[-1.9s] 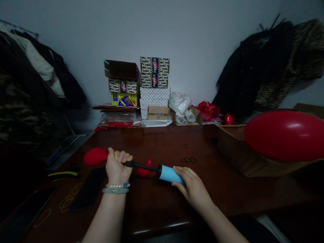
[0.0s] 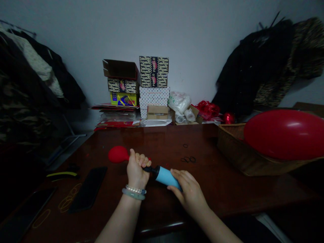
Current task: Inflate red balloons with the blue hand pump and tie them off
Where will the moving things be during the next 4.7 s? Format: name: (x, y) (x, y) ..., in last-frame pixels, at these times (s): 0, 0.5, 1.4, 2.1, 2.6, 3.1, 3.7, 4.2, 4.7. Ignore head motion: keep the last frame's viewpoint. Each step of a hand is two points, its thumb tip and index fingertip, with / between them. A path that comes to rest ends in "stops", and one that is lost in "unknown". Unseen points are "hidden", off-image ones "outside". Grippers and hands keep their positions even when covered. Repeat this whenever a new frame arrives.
red balloon: (118, 154) (95, 158) (105, 156) (108, 155) (108, 157) (102, 156) (107, 161) (100, 159) (113, 154)
left hand: (132, 148)/(136, 163) (112, 147)/(116, 161) (122, 146)/(126, 162) (124, 147)/(127, 163) (125, 147)/(128, 163) (119, 147)/(122, 162) (124, 147)/(127, 162) (115, 148)/(119, 162) (129, 147)/(133, 163)
right hand: (170, 187)/(170, 172) (175, 183)/(173, 168) (170, 186)/(170, 171) (171, 184)/(170, 171) (170, 184)/(169, 167) (172, 183)/(170, 168) (171, 183)/(169, 168) (174, 181)/(172, 166) (170, 184)/(169, 168)

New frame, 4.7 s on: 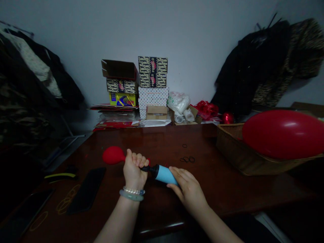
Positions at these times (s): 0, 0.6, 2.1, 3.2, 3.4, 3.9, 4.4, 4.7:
red balloon: (113, 155) (97, 158) (108, 157) (107, 158) (113, 157) (101, 160) (113, 157) (115, 157)
left hand: (129, 148)/(133, 163) (112, 148)/(117, 162) (123, 148)/(127, 164) (121, 149)/(126, 164) (128, 149)/(133, 164) (117, 149)/(121, 163) (130, 149)/(132, 164) (131, 149)/(134, 165)

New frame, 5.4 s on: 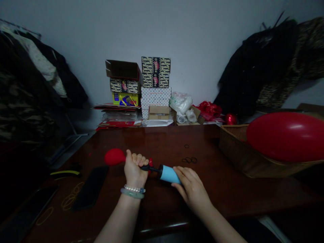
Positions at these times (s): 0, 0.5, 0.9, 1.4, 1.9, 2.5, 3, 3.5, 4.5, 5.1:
blue hand pump: (165, 173) (165, 172) (166, 173) (164, 173) (167, 173) (167, 169) (171, 166) (167, 170) (166, 171) (165, 173)
red balloon: (114, 157) (109, 156) (108, 156) (118, 156) (111, 156) (126, 157) (137, 153) (130, 161) (108, 155) (120, 153)
left hand: (129, 149)/(134, 163) (124, 148)/(128, 161) (123, 147)/(127, 162) (131, 148)/(136, 162) (125, 147)/(130, 161) (140, 148)/(148, 156) (146, 149)/(150, 149) (140, 148)/(148, 149) (124, 146)/(126, 161) (137, 149)/(140, 165)
right hand: (175, 183)/(174, 168) (175, 183)/(174, 167) (176, 182)/(174, 168) (174, 184)/(172, 169) (177, 183)/(175, 168) (177, 180)/(177, 165) (179, 177)/(179, 162) (176, 181)/(175, 166) (177, 182)/(174, 167) (174, 184)/(173, 168)

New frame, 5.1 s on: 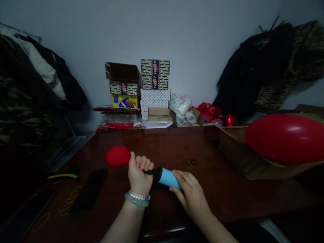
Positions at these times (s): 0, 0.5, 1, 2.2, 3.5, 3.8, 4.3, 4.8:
red balloon: (118, 156) (100, 160) (108, 158) (107, 156) (107, 155) (117, 155) (94, 158) (99, 157)
left hand: (135, 152)/(138, 168) (118, 151)/(121, 165) (124, 152)/(128, 166) (126, 150)/(128, 165) (126, 150)/(127, 165) (135, 152)/(136, 166) (117, 150)/(117, 164) (122, 151)/(121, 165)

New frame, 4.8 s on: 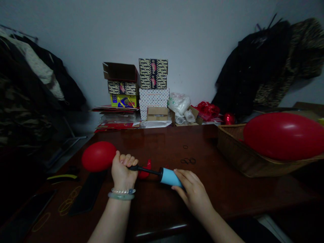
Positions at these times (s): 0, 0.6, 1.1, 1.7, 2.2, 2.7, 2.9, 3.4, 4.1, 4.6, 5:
red balloon: (99, 157) (110, 154) (95, 156) (114, 154) (89, 156) (109, 152) (117, 151) (89, 156) (113, 152) (105, 155) (91, 152)
left hand: (122, 150)/(121, 164) (130, 149)/(132, 164) (117, 148)/(118, 163) (135, 149)/(136, 164) (115, 147)/(116, 162) (132, 150)/(131, 164) (137, 150)/(136, 164) (117, 148)/(116, 162) (135, 150)/(135, 165) (128, 150)/(127, 164) (117, 147)/(115, 162)
right hand: (175, 186)/(174, 172) (170, 188)/(170, 173) (174, 186)/(173, 172) (171, 189)/(171, 174) (174, 186)/(173, 170) (171, 190)/(171, 174) (169, 190)/(170, 174) (173, 187)/(172, 171) stops

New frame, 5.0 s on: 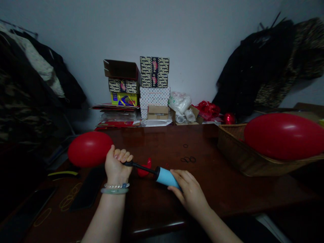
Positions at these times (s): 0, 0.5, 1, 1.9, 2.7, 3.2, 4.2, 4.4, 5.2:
red balloon: (91, 149) (113, 147) (93, 150) (109, 149) (98, 152) (113, 150) (109, 149) (108, 149) (95, 150)
left hand: (117, 145)/(115, 159) (136, 147)/(134, 161) (120, 145)/(119, 159) (135, 147)/(134, 161) (123, 146)/(121, 159) (136, 147)/(136, 161) (133, 147)/(132, 161) (134, 147)/(135, 162) (125, 145)/(125, 160)

